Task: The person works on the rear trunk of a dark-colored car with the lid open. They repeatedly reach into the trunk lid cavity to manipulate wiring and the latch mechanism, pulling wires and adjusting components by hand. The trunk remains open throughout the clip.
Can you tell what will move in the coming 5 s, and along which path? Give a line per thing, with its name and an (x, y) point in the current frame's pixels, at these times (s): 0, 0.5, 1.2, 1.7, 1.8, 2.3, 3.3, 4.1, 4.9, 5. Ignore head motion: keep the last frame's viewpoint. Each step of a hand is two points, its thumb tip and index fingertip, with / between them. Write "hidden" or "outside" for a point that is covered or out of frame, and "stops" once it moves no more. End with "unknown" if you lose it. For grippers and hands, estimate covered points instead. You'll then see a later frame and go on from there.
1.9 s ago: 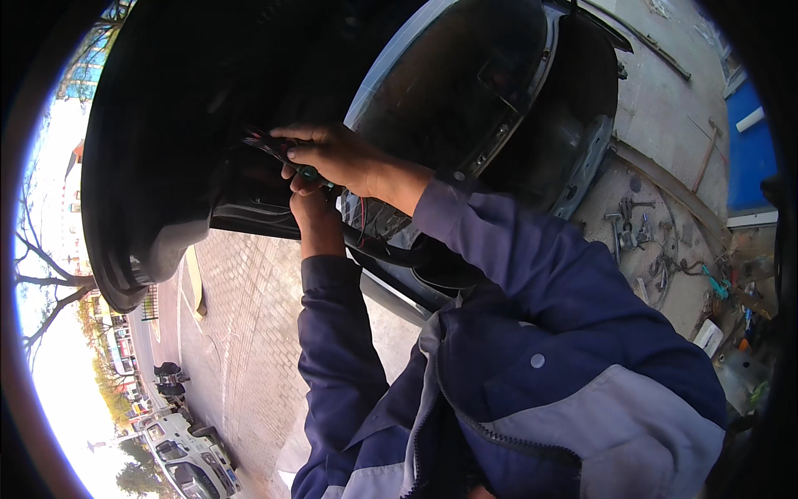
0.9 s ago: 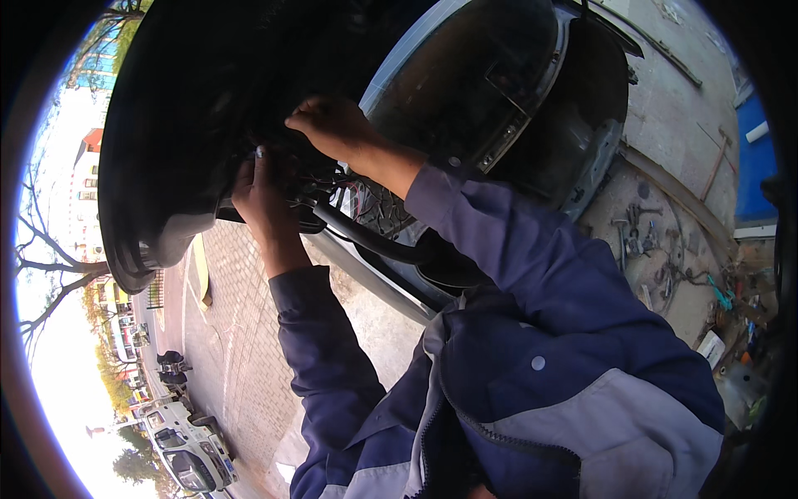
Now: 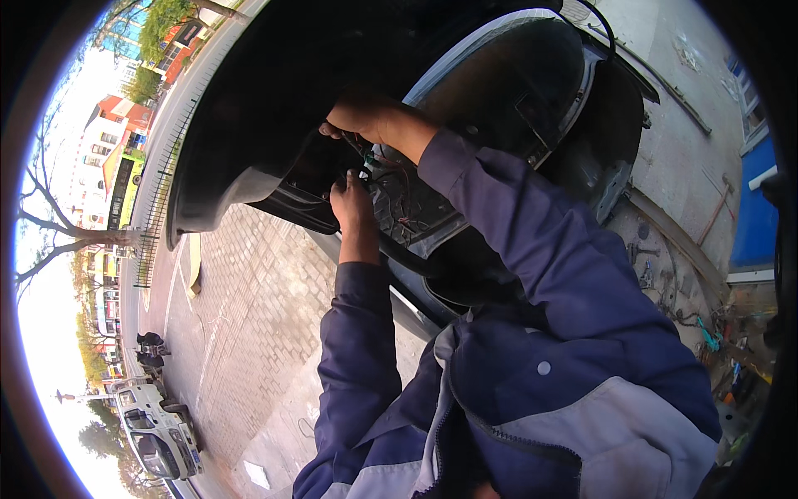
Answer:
black wiring harness with green connector: (368, 160) (384, 144) (383, 158) (375, 163) (377, 159) (389, 153) (347, 177) (344, 187) (326, 211) (326, 210)
thin red and black wire: (397, 203) (397, 203) (397, 203) (397, 203) (397, 203) (397, 203) (383, 159) (371, 100) (352, 184) (347, 185)
left hand: (350, 169)/(354, 176) (355, 176)/(340, 180) (347, 177)/(336, 177) (361, 185)/(355, 179) (377, 181)/(372, 175) (415, 223)/(407, 188) (289, 142)/(305, 133) (311, 158)/(327, 160) (300, 165)/(319, 164) (294, 162)/(310, 152)
right hand: (300, 108)/(305, 124) (307, 109)/(308, 111) (322, 111)/(327, 127) (317, 116)/(315, 130) (321, 113)/(319, 127) (328, 103)/(328, 117) (386, 182)/(378, 175) (372, 113)/(381, 109) (316, 121)/(323, 133) (321, 116)/(329, 127)

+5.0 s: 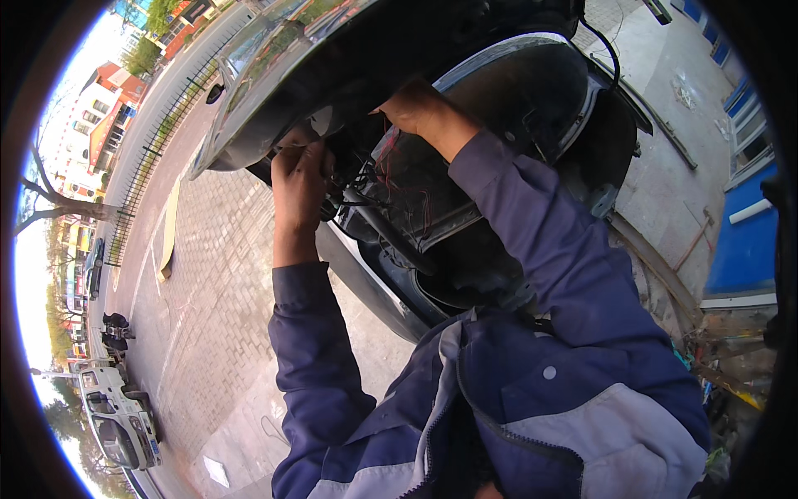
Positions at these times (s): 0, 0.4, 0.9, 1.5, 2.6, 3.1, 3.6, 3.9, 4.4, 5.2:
black wiring harness with green connector: (339, 187) (344, 189) (349, 189) (301, 215) (367, 275) (318, 313) (356, 290) (336, 296) (349, 259) (271, 308)
thin red and black wire: (389, 152) (445, 152) (542, 133) (556, 122) (562, 99) (533, 193) (438, 254) (437, 253) (456, 246) (528, 186)
left hand: (316, 132)/(331, 126) (313, 156)/(333, 147) (343, 191)/(359, 162) (299, 226)/(307, 172) (415, 341)/(405, 323) (331, 372)/(342, 344) (362, 348)/(378, 329) (359, 351)/(360, 327) (386, 310)/(382, 305) (263, 375)/(261, 358)
right hand: (355, 90)/(362, 102) (420, 89)/(415, 102) (521, 102)/(516, 100) (575, 85)/(559, 86) (583, 97)/(572, 87) (554, 195)/(547, 191) (439, 296)/(439, 280) (442, 295)/(435, 278) (461, 298)/(460, 278) (558, 188)/(549, 181)

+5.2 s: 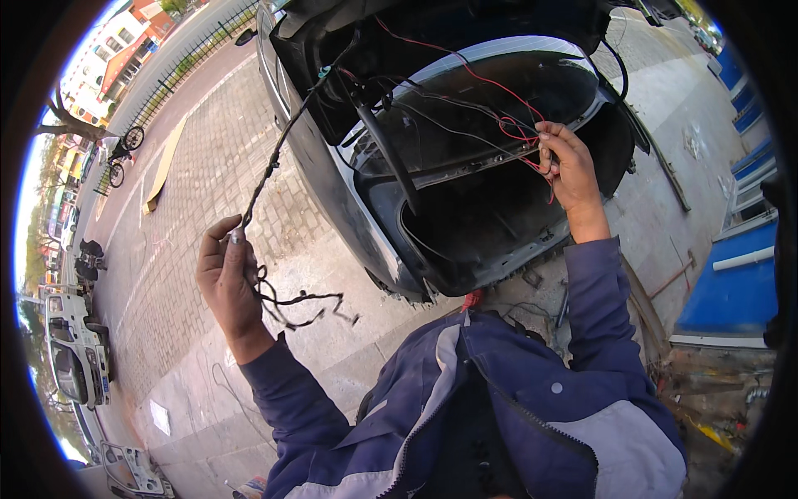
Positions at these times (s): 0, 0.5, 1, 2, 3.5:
black wiring harness with green connector: (268, 172) (319, 176) (415, 166) (437, 151) (437, 151)
thin red and black wire: (521, 128) (561, 110) (522, 120) (442, 126) (442, 126)
left hand: (239, 229)/(241, 217) (295, 253)/(291, 231) (425, 245)/(421, 228) (378, 50)/(382, 54) (367, 91)/(374, 101)
right hand: (547, 134)/(540, 129) (606, 109)/(598, 106) (562, 130)/(559, 125) (506, 84)/(503, 73) (442, 35)/(423, 25)

